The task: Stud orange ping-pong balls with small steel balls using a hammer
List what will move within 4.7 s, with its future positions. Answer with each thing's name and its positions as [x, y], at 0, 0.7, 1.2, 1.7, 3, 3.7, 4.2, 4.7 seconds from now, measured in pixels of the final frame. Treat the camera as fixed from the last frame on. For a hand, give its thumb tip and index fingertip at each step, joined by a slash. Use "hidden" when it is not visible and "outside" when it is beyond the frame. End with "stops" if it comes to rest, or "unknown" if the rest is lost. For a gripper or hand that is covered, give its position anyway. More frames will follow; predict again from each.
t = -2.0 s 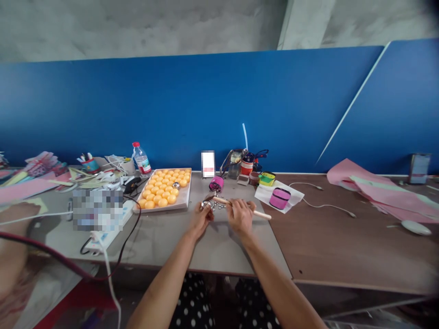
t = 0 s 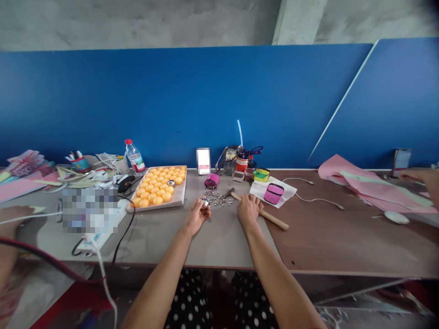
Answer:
left hand: [203, 200]/[206, 198] [203, 200]/[206, 198] [203, 200]/[205, 199] [203, 200]/[206, 198] [208, 204]/[208, 198] [210, 207]/[211, 200] stops
right hand: [242, 201]/[241, 198] [230, 207]/[229, 206] [232, 206]/[229, 207] [242, 203]/[238, 204] [216, 205]/[217, 204] [214, 207]/[216, 208] stops

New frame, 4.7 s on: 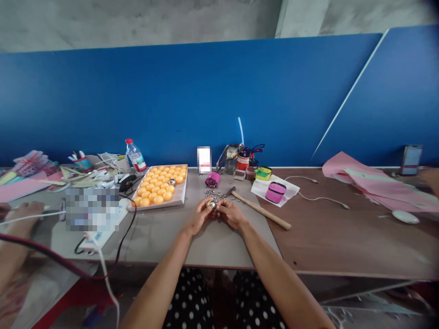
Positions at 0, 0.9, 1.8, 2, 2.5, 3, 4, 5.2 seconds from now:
wooden-handled hammer: [260, 209] [260, 209] [260, 209] [260, 209] [260, 210] [253, 199] [233, 201] [244, 200]
steel-studded orange ping-pong ball: [212, 205] [212, 204] [208, 203] [208, 203] [203, 201] stops
right hand: [216, 207]/[219, 207] [214, 206]/[218, 208] [226, 199]/[225, 202] [235, 198]/[233, 196] [250, 203]/[249, 201] [244, 195]/[243, 190] [227, 201]/[223, 197] [236, 197]/[234, 193]

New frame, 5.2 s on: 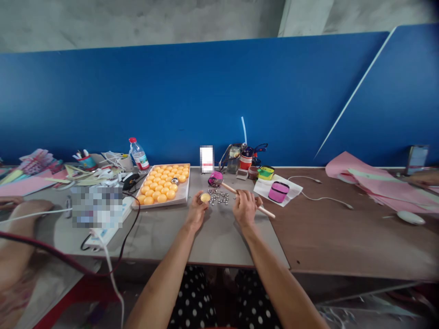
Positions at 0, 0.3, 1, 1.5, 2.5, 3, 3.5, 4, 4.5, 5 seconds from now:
wooden-handled hammer: [247, 199] [252, 199] [260, 204] stops
left hand: [209, 202]/[203, 192] [213, 205]/[208, 195] [214, 208]/[210, 198] [217, 209]/[212, 201] stops
right hand: [239, 196]/[237, 192] [244, 195]/[243, 190] [249, 198]/[247, 195] [249, 198]/[248, 197] [240, 202]/[237, 200] [235, 201]/[235, 196] [228, 202]/[228, 194] [227, 203]/[229, 194] [229, 202]/[227, 200] [227, 203]/[226, 198]

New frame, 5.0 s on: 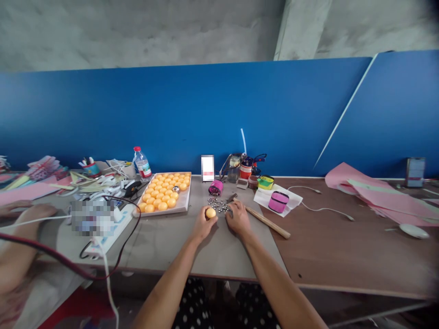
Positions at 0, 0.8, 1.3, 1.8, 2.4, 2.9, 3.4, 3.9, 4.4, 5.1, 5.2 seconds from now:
right hand: [227, 212]/[227, 207] [227, 214]/[228, 208] [225, 215]/[225, 207] [228, 212]/[226, 214] [231, 208]/[229, 209] [218, 211]/[218, 208] [217, 212]/[219, 213] stops

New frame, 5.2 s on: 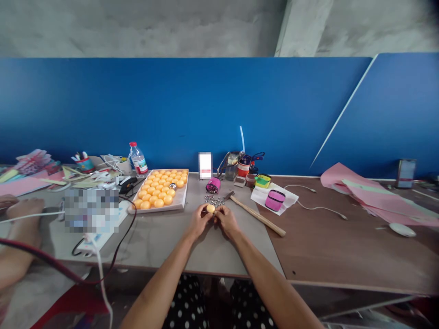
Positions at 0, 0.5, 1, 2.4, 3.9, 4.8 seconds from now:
steel-studded orange ping-pong ball: [211, 208] [205, 206] [203, 204] [203, 204] [205, 204] [210, 207]
left hand: [212, 213]/[211, 206] [207, 207]/[206, 203] [202, 203]/[205, 205] [204, 204]/[204, 204] [205, 205]/[206, 204] [209, 209]/[210, 203]
right hand: [214, 212]/[216, 212] [229, 203]/[228, 206] [242, 211]/[243, 204] [225, 210]/[222, 208] [225, 214]/[222, 214] [219, 213]/[217, 212]

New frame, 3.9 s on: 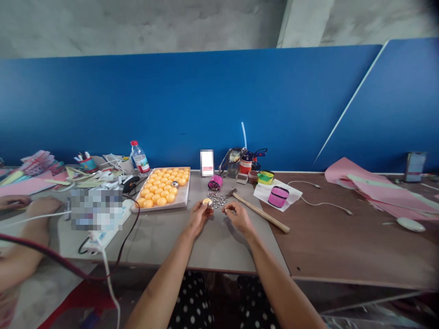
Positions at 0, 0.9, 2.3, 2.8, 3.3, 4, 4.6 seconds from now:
wooden-handled hammer: [259, 211] [259, 211] [259, 211] [259, 211] [259, 211] [258, 207] [234, 210]
steel-studded orange ping-pong ball: [207, 202] [213, 205] [214, 208] [211, 204] [206, 202] [203, 203] [202, 203]
left hand: [208, 203]/[208, 202] [212, 207]/[212, 201] [215, 211]/[216, 205] [210, 205]/[212, 203] [207, 203]/[206, 200] [199, 199]/[205, 204] [198, 199]/[204, 205]
right hand: [227, 211]/[224, 212] [221, 211]/[220, 209] [221, 213]/[222, 214] [225, 208]/[224, 207] [243, 198]/[241, 197] [250, 200]/[250, 199] [231, 209]/[229, 209]

